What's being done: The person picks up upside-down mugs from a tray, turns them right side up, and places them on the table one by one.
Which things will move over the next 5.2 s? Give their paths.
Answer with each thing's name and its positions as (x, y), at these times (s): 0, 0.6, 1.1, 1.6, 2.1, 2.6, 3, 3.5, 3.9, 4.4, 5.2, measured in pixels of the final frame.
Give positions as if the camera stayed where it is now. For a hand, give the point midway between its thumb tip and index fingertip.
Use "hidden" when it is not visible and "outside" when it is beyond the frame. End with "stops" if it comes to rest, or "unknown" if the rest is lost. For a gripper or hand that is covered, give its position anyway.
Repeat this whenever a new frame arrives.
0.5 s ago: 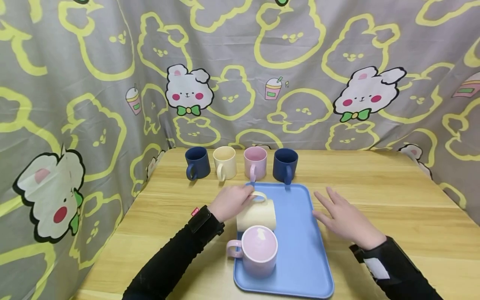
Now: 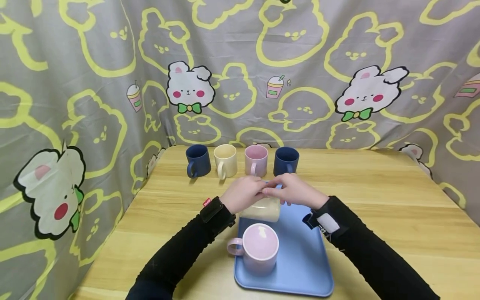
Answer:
cream mug: (260, 209) (262, 212) (265, 213) (280, 203) (303, 188) (316, 175) (324, 170) stops
left hand: (273, 193) (278, 193) (281, 194) (251, 191) (221, 199) (216, 201) (215, 202) unknown
right hand: (269, 194) (270, 198) (272, 197) (297, 193) (330, 184) (340, 176) (343, 173) (341, 174) (334, 174) (333, 177) (355, 179)

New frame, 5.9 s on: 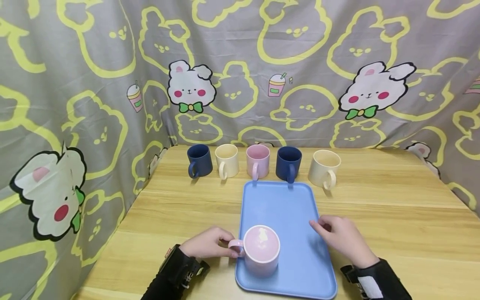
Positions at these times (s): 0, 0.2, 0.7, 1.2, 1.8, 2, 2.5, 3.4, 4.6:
pink mug: (262, 251) (262, 251) (267, 250) (270, 249) (268, 245) (266, 241) (262, 243) (267, 248) (358, 190)
left hand: (243, 258) (242, 256) (249, 246) (256, 241) (270, 241) (273, 241) (279, 231) (280, 231) (222, 205)
right hand: (321, 229) (318, 232) (314, 230) (319, 221) (315, 210) (296, 217) (269, 234) (277, 235) (390, 192)

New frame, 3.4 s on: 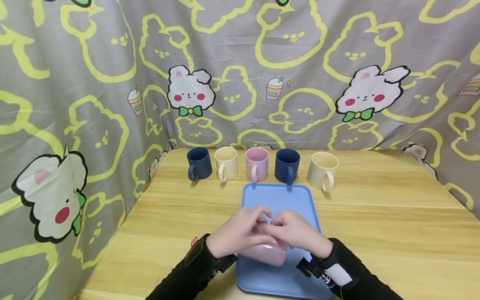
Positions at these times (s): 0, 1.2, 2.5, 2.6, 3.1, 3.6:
pink mug: (265, 248) (356, 191) (360, 180) (360, 179) (356, 174) (356, 174)
left hand: (278, 231) (221, 206) unknown
right hand: (275, 235) (386, 192) (375, 185) (373, 186) (370, 184) (367, 186)

